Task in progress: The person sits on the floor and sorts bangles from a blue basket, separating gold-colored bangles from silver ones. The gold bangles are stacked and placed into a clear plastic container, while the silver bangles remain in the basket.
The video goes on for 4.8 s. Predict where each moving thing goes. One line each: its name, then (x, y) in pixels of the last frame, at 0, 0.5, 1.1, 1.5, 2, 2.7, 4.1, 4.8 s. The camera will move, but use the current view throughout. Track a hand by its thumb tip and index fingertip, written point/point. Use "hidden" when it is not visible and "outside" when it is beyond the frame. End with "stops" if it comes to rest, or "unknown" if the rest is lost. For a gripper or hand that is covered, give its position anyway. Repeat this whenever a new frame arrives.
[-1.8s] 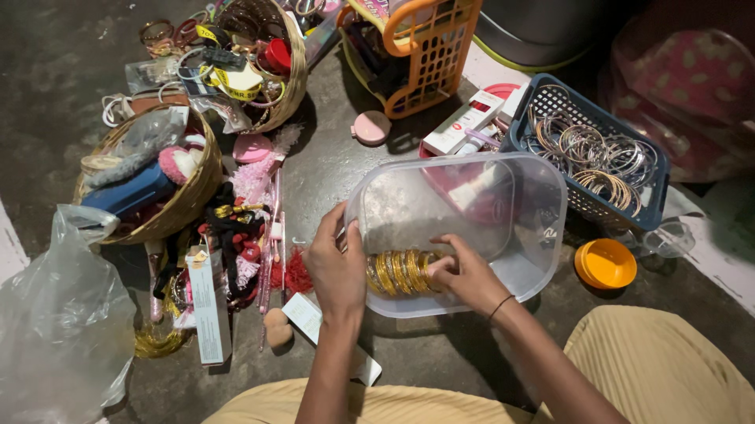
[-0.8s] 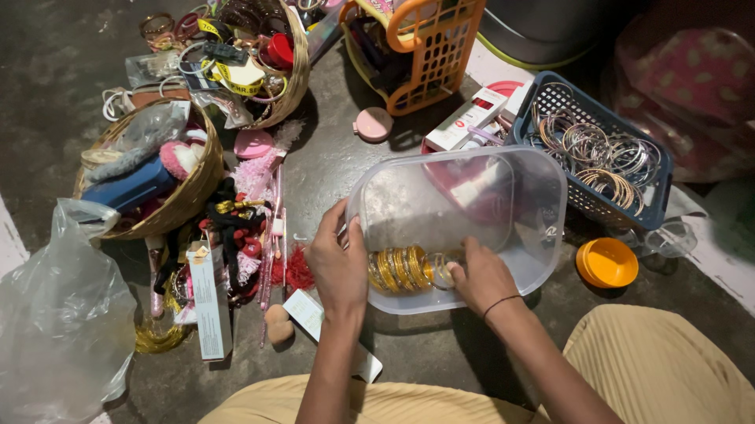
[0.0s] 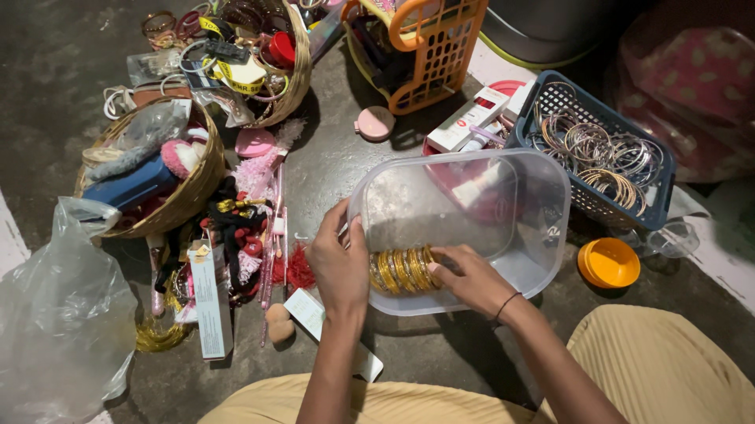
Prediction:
clear plastic container: (458, 230) (457, 229) (457, 231) (456, 230) (454, 232) (450, 229) (439, 232) (436, 235)
stack of gold bangles: (403, 270) (405, 270) (404, 271) (405, 271) (401, 273) (397, 272) (384, 276) (384, 276)
small orange bowl: (610, 263) (610, 263) (610, 263) (610, 263) (610, 263) (610, 263) (593, 262) (578, 108)
left hand: (356, 220)/(348, 198) (355, 220)/(348, 198) (355, 220)/(346, 198) (354, 219)/(347, 197) (353, 219)/(345, 197) (351, 219)/(343, 196) (343, 221)/(333, 199) (335, 226)/(326, 202)
right hand: (430, 267)/(432, 249) (430, 272)/(435, 252) (435, 293)/(447, 257) (428, 285)/(434, 246) (426, 297)/(420, 244) (423, 297)/(412, 239) (590, 241)/(614, 242) (570, 163)/(584, 140)

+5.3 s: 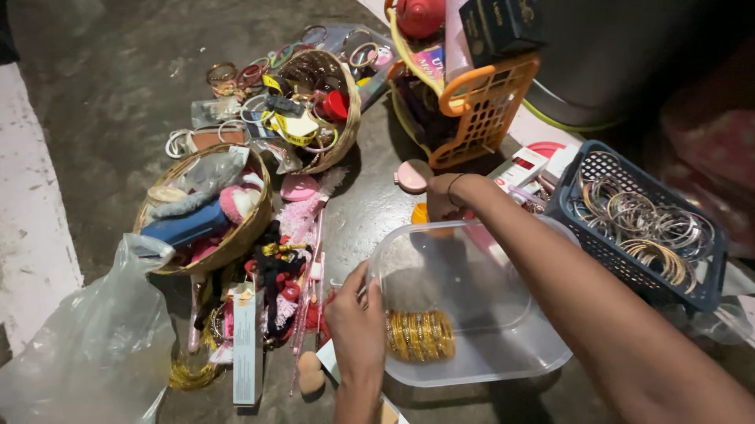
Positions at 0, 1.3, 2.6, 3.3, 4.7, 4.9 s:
clear plastic container: (472, 300) (462, 294) (463, 344) (481, 328) (441, 301) (441, 301)
stack of gold bangles: (419, 334) (419, 334) (402, 378) (420, 366) (403, 263) (403, 263)
small orange bowl: (425, 217) (443, 268) stops
blue plastic basket of bangles: (637, 226) (637, 226) (628, 256) (693, 258) (682, 351) (686, 318)
left hand: (374, 282)/(364, 260) (367, 272)/(357, 253) (444, 359)/(440, 324) (479, 391)/(478, 359) (558, 387)/(554, 375) (538, 390)/(537, 377)
right hand: (438, 221)/(440, 215) (415, 185)/(432, 199) (628, 318)/(660, 289) (697, 330)/(696, 302) outside/(711, 403) (713, 398)/(701, 369)

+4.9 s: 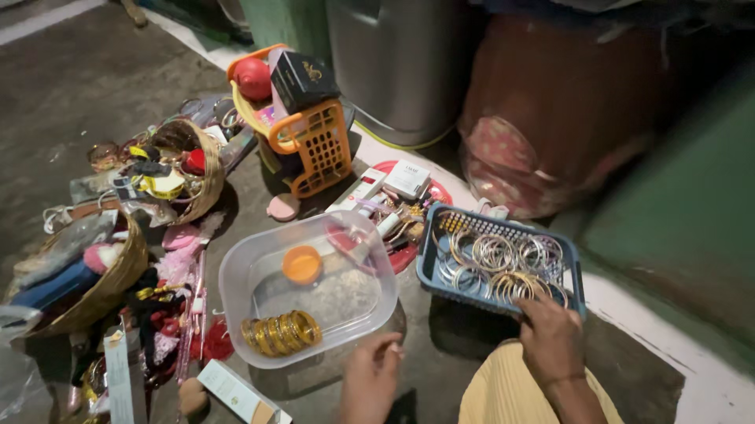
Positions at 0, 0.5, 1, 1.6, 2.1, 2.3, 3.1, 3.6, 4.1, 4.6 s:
clear plastic container: (308, 289) (329, 276) (323, 256) (298, 224) (293, 220) (293, 220) (293, 220) (299, 221) stops
stack of gold bangles: (281, 333) (281, 333) (281, 333) (281, 333) (281, 333) (281, 333) (281, 333) (281, 333) (281, 333) (218, 256)
blue plastic basket of bangles: (499, 263) (502, 243) (499, 240) (485, 253) (409, 342) (367, 345) (347, 336) stops
left hand: (394, 344)/(397, 336) (265, 313)/(243, 314) (256, 311)/(262, 306) (243, 278)/(247, 271) (215, 284)/(213, 291) (257, 299)/(254, 306) (249, 291)/(250, 294) (234, 268)/(228, 270) stops
right hand: (526, 320)/(515, 300) (519, 303)/(510, 279) (517, 303)/(507, 280) (505, 316)/(496, 290) (464, 379)/(445, 361) (416, 382)/(402, 372) (362, 268)/(359, 259) (334, 246)/(347, 228) (345, 234)/(348, 227) (319, 257)/(322, 240)

